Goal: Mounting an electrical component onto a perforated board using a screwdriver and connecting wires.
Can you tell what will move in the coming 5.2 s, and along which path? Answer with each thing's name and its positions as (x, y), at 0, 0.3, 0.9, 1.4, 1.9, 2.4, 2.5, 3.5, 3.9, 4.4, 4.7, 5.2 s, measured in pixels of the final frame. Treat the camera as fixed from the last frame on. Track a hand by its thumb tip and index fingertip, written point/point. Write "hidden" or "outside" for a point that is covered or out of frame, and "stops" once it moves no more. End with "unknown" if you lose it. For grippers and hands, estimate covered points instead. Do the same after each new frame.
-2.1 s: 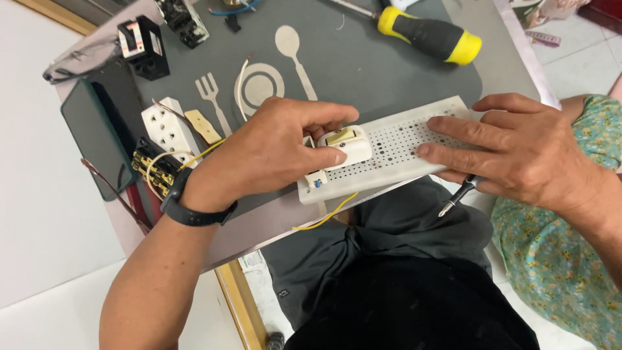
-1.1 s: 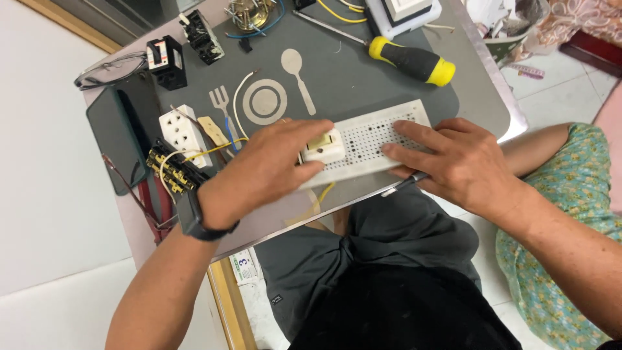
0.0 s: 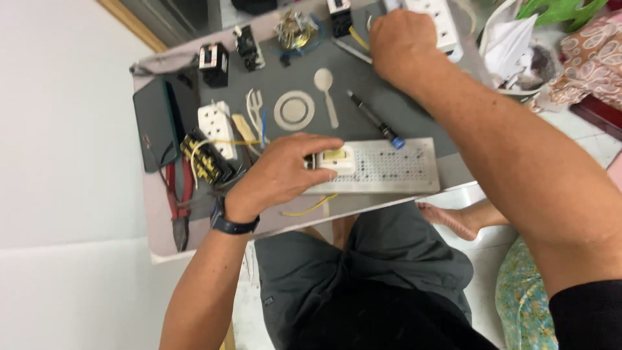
white perforated board with switch and wires: (367, 166) (362, 166) (362, 166) (362, 166) (362, 166) (368, 171) (368, 170) (373, 178) stops
small thin black screwdriver: hidden hidden hidden hidden hidden (416, 159) (416, 159) (390, 192) (378, 185) (378, 185) (382, 194) (377, 186)
left hand: (327, 176)/(337, 144) (327, 177)/(338, 131) (319, 177)/(334, 138) (320, 181)/(332, 145) (324, 181)/(335, 143) (328, 173)/(342, 140) (330, 171)/(344, 139) (333, 176)/(346, 144) (330, 180)/(343, 143) (331, 180)/(342, 147) stops
right hand: (386, 41)/(390, 42) (390, 44)/(397, 42) (389, 54)/(385, 52) (404, 58)/(408, 53) (409, 52)/(413, 57) (412, 144)/(406, 130) (413, 160)/(406, 146) (391, 193)/(387, 185) (380, 189)/(375, 179) (380, 190)/(375, 179) (383, 198)/(376, 189) (381, 193)/(376, 182)

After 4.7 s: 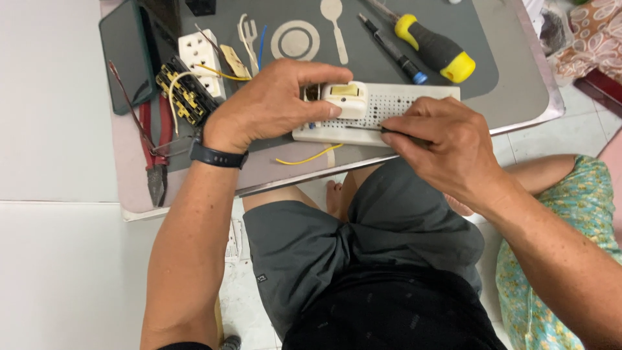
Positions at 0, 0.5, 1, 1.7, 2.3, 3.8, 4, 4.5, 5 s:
white perforated board with switch and wires: (376, 115) (378, 115) (377, 116) (381, 116) (379, 114) (360, 121) (359, 121) (357, 121) (362, 125)
small thin black screwdriver: (389, 131) (384, 123) (381, 127) (385, 129) (414, 117) (335, 92) (330, 93) (326, 97) (325, 99)
left hand: (330, 113)/(345, 79) (332, 114)/(346, 78) (331, 116)/(345, 79) (332, 119)/(346, 81) (328, 123)/(344, 81) (312, 128)/(329, 85) (310, 128)/(327, 89) (306, 129)/(327, 88) (307, 126)/(315, 102)
right hand: (390, 137)/(383, 125) (388, 132)/(382, 118) (385, 132)/(378, 122) (389, 135)/(384, 123) (415, 130)/(418, 118) (319, 76)/(356, 71) (322, 76)/(346, 69) (315, 79)/(355, 65) (323, 89)/(347, 76)

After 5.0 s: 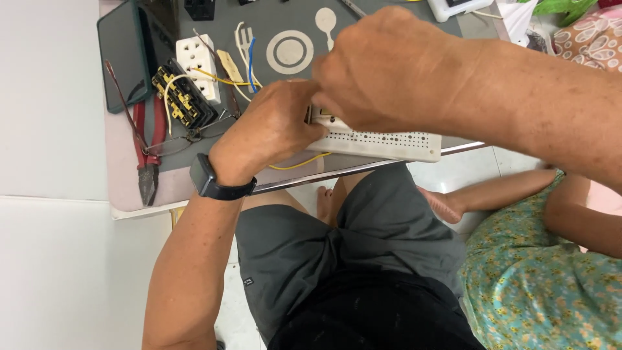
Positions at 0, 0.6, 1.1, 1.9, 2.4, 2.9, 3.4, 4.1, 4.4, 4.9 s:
small thin black screwdriver: (334, 104) (332, 106) (331, 106) (332, 110) (334, 109) (348, 100) (338, 102) (343, 104) stops
left hand: (312, 129)/(321, 106) (314, 131)/(324, 96) (282, 199)/(277, 162) (328, 144)/(320, 84) (331, 138)/(325, 101) (332, 141)/(329, 99) (333, 139)/(330, 98) (333, 138)/(330, 99) stops
right hand: (332, 94)/(356, 82) (344, 93)/(358, 85) (329, 91)/(352, 79) (337, 97)/(356, 83) (363, 87)/(372, 90) (394, 73)/(412, 71) (372, 80)/(380, 76) (393, 75)/(404, 83) (346, 87)/(379, 77) (350, 85)/(385, 83)

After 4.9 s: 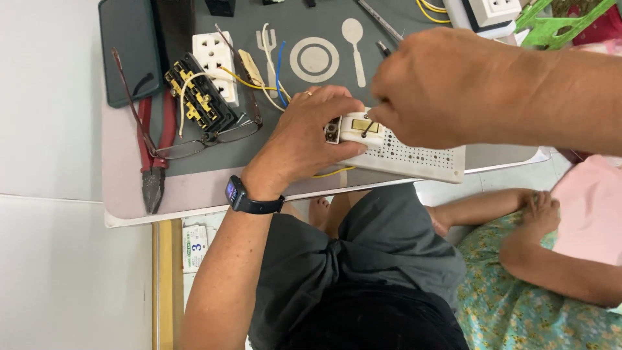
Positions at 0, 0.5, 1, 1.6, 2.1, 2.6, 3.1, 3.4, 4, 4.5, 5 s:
white perforated board with switch and wires: (390, 148) (392, 157) (397, 147) (397, 146) (388, 149) (402, 153) (400, 152) (398, 155) (391, 153) (390, 159) (388, 153)
small thin black screwdriver: (374, 120) (381, 122) (387, 124) (380, 126) (362, 94) hidden hidden hidden hidden hidden (391, 96)
left hand: (358, 152)/(360, 113) (356, 152)/(358, 116) (360, 149)/(365, 114) (361, 147)/(365, 117) (356, 132)/(361, 127) (364, 141)/(367, 144) (371, 140)/(372, 137) (354, 149)/(360, 126) (361, 156)/(361, 126) (362, 159)/(360, 123) (358, 158)/(356, 119)
right hand: (384, 103)/(417, 105) (397, 115)/(425, 119) (400, 122)/(404, 112) (398, 118)/(404, 123) (363, 98)/(363, 108) (358, 114)/(381, 98) (374, 103)/(373, 112) (377, 129)/(344, 110) (360, 116)/(374, 108) (381, 122)/(378, 109) (390, 105)/(400, 106)

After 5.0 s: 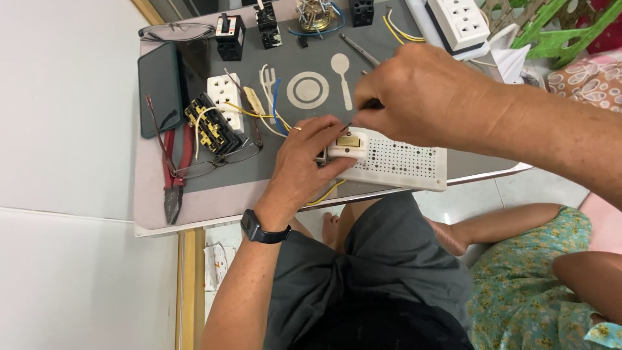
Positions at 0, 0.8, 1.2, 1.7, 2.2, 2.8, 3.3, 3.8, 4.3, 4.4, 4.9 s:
white perforated board with switch and wires: (379, 158) (379, 159) (379, 156) (381, 158) (376, 163) (366, 154) (366, 155) (370, 156) (371, 166) (373, 162) (374, 158)
small thin black screwdriver: (366, 107) (353, 126) (348, 126) (350, 127) (362, 128) (375, 129) (387, 127) (386, 126) (382, 128) (382, 129) (378, 131)
right hand: (366, 114)/(375, 114) (365, 116)/(384, 113) (359, 104)/(362, 106) (355, 116)/(375, 97) (367, 125)/(394, 124) (401, 111)/(401, 113) (392, 122)/(412, 127) (388, 121)/(409, 118) (390, 127)/(412, 122) (399, 124)/(410, 126) (404, 117)/(403, 115)

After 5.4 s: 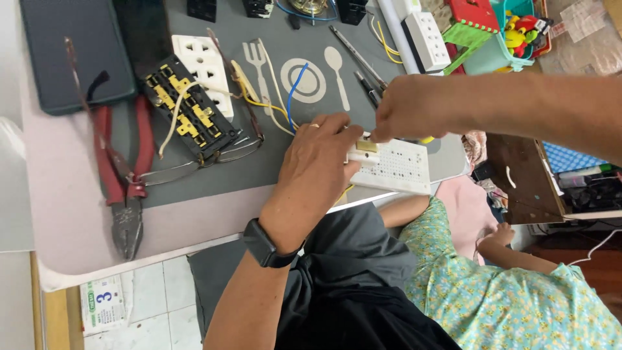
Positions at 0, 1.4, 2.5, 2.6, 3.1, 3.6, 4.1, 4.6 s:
small thin black screwdriver: (370, 137) hidden hidden hidden (371, 139) (370, 132) (367, 138) (336, 75)
left hand: (352, 167)/(359, 135) (362, 159)/(359, 129) (366, 158)/(359, 140) (366, 156)/(354, 135) (368, 158)/(358, 140) (366, 158)/(355, 131) (364, 161)/(356, 134) (359, 159)/(348, 131)
right hand: (379, 138)/(390, 141) (374, 131)/(391, 139) (395, 131)/(398, 130) (386, 133)/(395, 131) (400, 134)/(400, 134) (377, 134)/(391, 136) (372, 140)/(395, 148) (353, 68)/(354, 53)

